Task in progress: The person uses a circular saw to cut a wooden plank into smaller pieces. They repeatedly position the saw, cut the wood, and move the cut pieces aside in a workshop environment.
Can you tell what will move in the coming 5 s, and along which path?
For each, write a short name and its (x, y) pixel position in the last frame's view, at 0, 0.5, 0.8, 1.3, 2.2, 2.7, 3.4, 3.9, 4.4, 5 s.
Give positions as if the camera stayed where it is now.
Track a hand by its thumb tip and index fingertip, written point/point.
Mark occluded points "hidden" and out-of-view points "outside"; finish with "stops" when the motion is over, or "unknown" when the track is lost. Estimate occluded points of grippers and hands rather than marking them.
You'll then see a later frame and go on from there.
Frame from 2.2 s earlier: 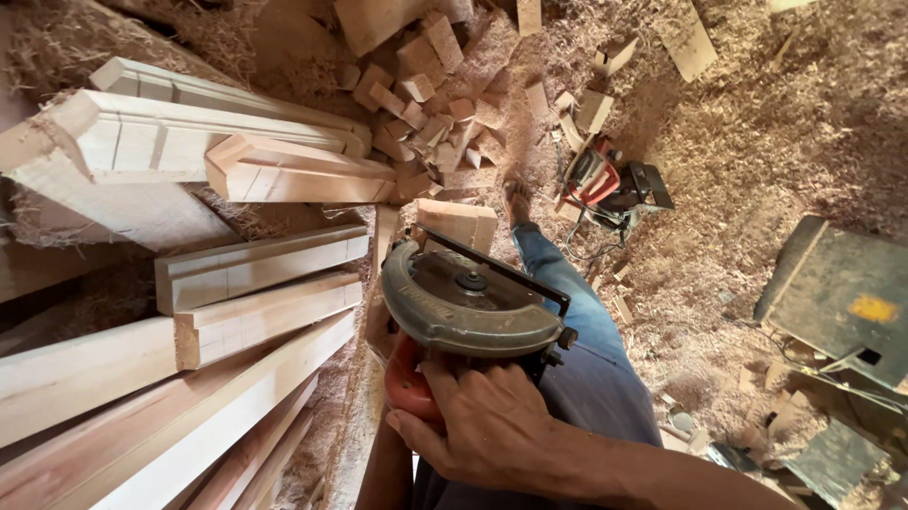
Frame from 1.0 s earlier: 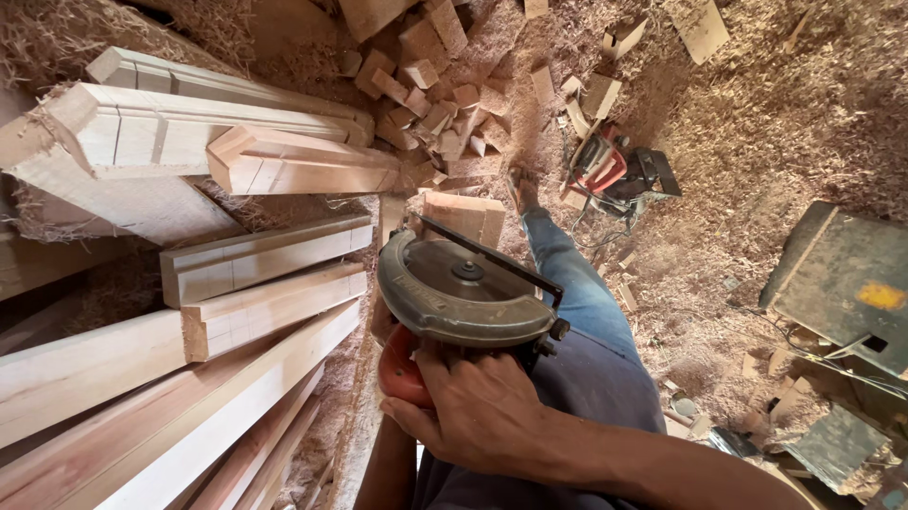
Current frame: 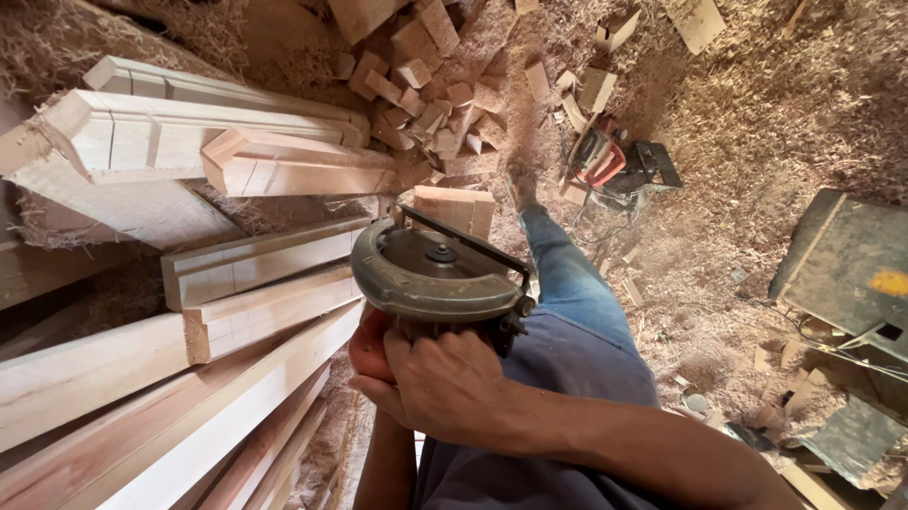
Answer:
red and grey circular saw: (433, 288) (439, 292) (446, 313) (434, 318) (431, 319) (428, 318) (435, 322) (564, 304) (626, 242) (509, 263)
short pinkish wooden plank: (453, 213) (443, 212) (437, 213) (440, 219) (439, 224) (445, 223) (444, 224) (427, 315) (397, 365) (388, 326)
left hand: (371, 331)/(394, 290) (394, 307)/(400, 273) (399, 325)/(405, 293) (405, 347)/(414, 320) (408, 346)/(419, 323) (403, 346)/(414, 324) (406, 344)/(417, 326) (420, 347)/(389, 328) (433, 276)/(391, 273) (353, 322)/(352, 311)
right hand: (358, 387)/(403, 359) (386, 400)/(418, 362) (386, 430)/(413, 377) (373, 428)/(397, 367) (370, 422)/(403, 369) (365, 416)/(404, 379) (380, 423)/(402, 366) (573, 364)/(568, 304) (642, 276)/(642, 226) (534, 293)/(525, 260)

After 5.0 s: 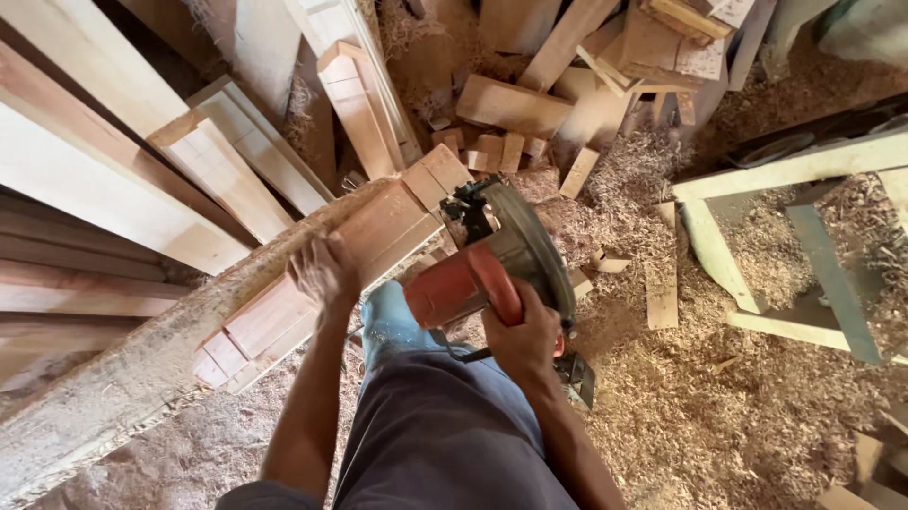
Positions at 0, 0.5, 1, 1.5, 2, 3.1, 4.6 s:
red and grey circular saw: (492, 272) (467, 264) (460, 251) (446, 222) (438, 185) (492, 227) (581, 296)
short pinkish wooden plank: (340, 266) (344, 275) (338, 275) (334, 283) (326, 302) (307, 321) (338, 290)
left hand: (328, 233)/(328, 233) (361, 244)/(349, 237) (372, 262)/(353, 244) (401, 272)/(356, 239) (366, 252)/(351, 240) (367, 247)/(363, 244) (365, 228)/(356, 235)
right hand: (490, 306)/(503, 281) (461, 308)/(473, 288) (451, 294)/(462, 277) (438, 267)/(447, 249) (434, 222)/(449, 199) (524, 257)/(512, 233) (591, 333)/(579, 295)

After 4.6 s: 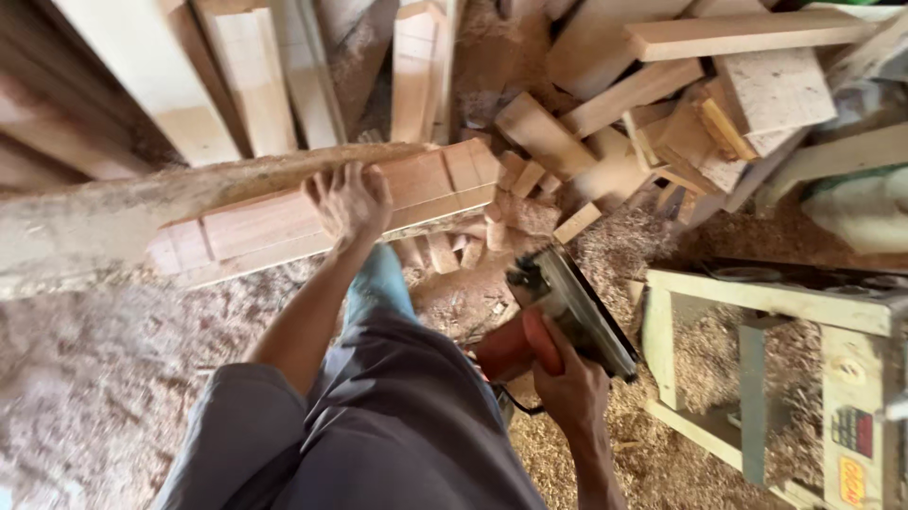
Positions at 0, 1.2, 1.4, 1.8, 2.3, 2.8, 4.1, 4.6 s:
red and grey circular saw: (550, 323) (556, 296) (547, 299) (565, 306) (545, 289) (533, 253) (539, 225) (457, 161)
short pinkish wooden plank: (326, 215) (362, 120) (379, 55) (393, 7) stops
short pale grooved wooden plank: (255, 78) (255, 78) (255, 78) (282, 79) (275, 131) (237, 88) (333, 185) (445, 188)
left hand: (375, 169)/(361, 171) (373, 79)/(358, 66) (386, 48)/(368, 38) (318, 58)/(300, 6) (294, 128)/(286, 106) (174, 98)/(153, 36) (338, 216)/(328, 136) (384, 161)/(387, 138)
right hand: (544, 359)/(549, 321) (523, 332)/(531, 288) (505, 340)/(511, 291) (516, 341)/(522, 297) (491, 330)/(505, 283) (491, 296)/(492, 251) (499, 265)/(534, 222) (379, 176)/(416, 127)

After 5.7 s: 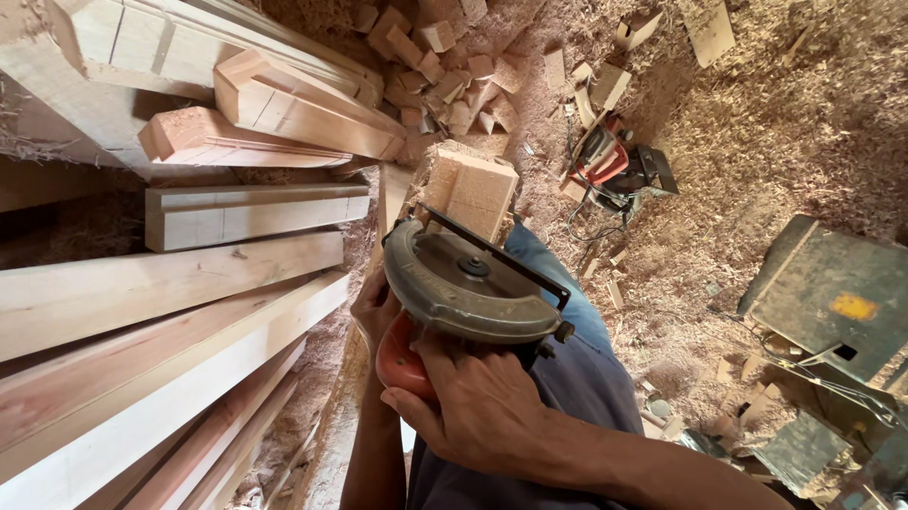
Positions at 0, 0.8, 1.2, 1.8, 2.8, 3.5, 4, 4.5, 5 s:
red and grey circular saw: (461, 300) (459, 301) (467, 304) (500, 319) (489, 280) (492, 283) (482, 270) (486, 273) (557, 315)
short pale grooved wooden plank: (465, 198) (468, 200) (469, 196) (471, 193) (466, 181) (472, 184) (496, 182) (484, 185) (447, 282)
left hand: (401, 272)/(396, 258) (395, 272)/(399, 259) (398, 272)/(400, 261) (413, 275)/(402, 263) (407, 254)/(397, 240) (409, 254)/(401, 240) (421, 275)/(422, 243) (416, 262)/(412, 241) (428, 268)/(411, 256)
right hand: (395, 401)/(422, 344) (390, 396)/(419, 346) (401, 401)/(423, 348) (436, 428)/(450, 363) (421, 386)/(443, 347) (427, 384)/(451, 328) (404, 360)/(446, 338) (420, 375)/(450, 344) (549, 400)/(534, 354)

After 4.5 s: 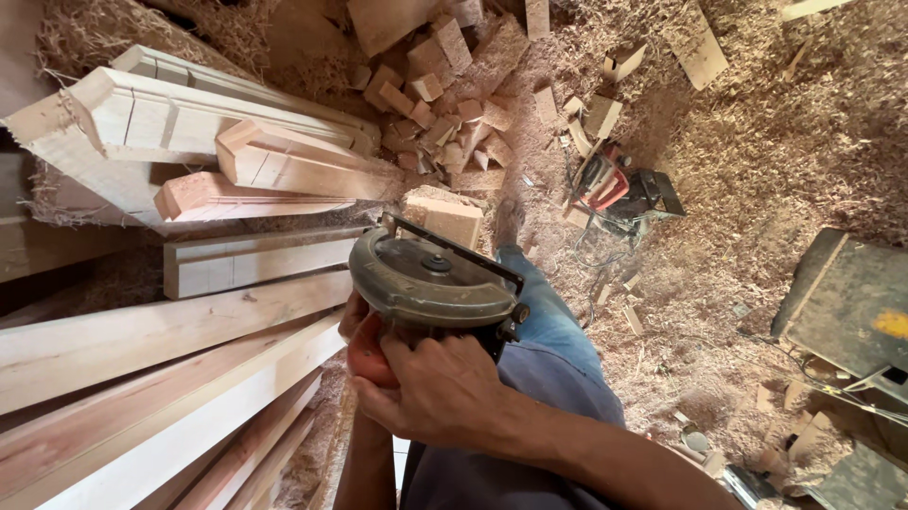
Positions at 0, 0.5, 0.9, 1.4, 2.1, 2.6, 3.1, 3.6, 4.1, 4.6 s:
red and grey circular saw: (426, 295) (483, 330) (562, 278) (501, 283) (476, 262) (464, 250) (446, 232) (419, 205) (507, 241) (488, 263)
short pale grooved wooden plank: (441, 217) (416, 309) (399, 324) (383, 330) (400, 344) (405, 359) (409, 361) (414, 358) (382, 354) (368, 367)
left hand: (380, 290)/(379, 271) (397, 297)/(381, 286) (435, 367)/(356, 343) (378, 305)/(338, 305) (386, 303)/(370, 299) (400, 304)/(376, 302) (403, 306)/(374, 306) (414, 306)/(385, 307) (374, 317)/(352, 310) (355, 322)/(355, 318)
right hand: (359, 390)/(397, 363) (482, 412)/(464, 368) (568, 327)/(574, 288) (521, 318)/(520, 287) (500, 290)/(501, 278) (486, 282)/(488, 269) (476, 266)/(477, 259) (450, 232)/(440, 211) (553, 266)/(548, 244) (527, 276)/(517, 260)

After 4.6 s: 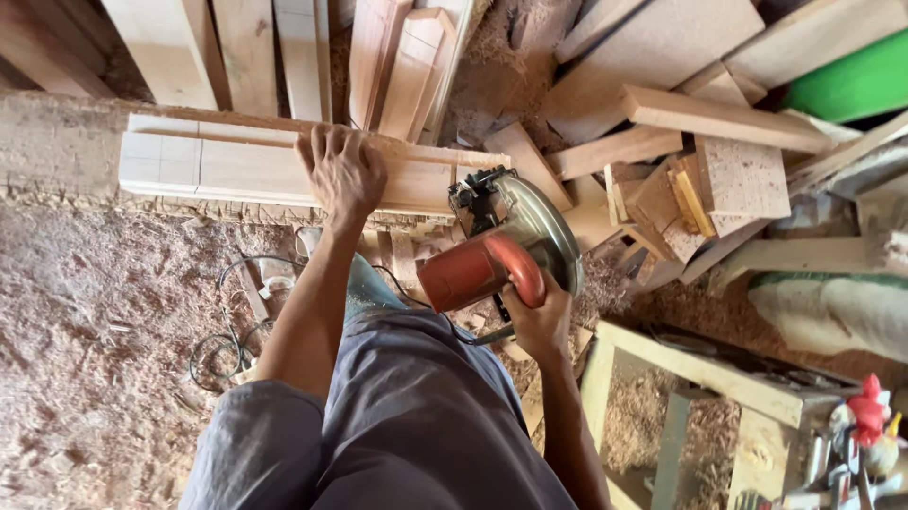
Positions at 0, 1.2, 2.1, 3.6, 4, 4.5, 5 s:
red and grey circular saw: (506, 252) (489, 217) (520, 244) (587, 294) (550, 226) (476, 197) (487, 180)
short pale grooved wooden plank: (305, 167) (288, 173) (300, 161) (346, 171) (362, 165) (466, 189) (458, 191)
left hand: (368, 147)/(360, 147) (370, 157)/(367, 143) (361, 136)/(360, 131) (361, 212)/(360, 127) (386, 172)/(376, 139) (396, 166)/(404, 145) (391, 158)/(403, 147)
right hand: (508, 287)/(514, 275) (494, 249)/(499, 234) (528, 285)/(538, 255) (545, 329)/(556, 285) (514, 261)/(552, 225) (397, 184)/(438, 162) (430, 114)/(443, 155)

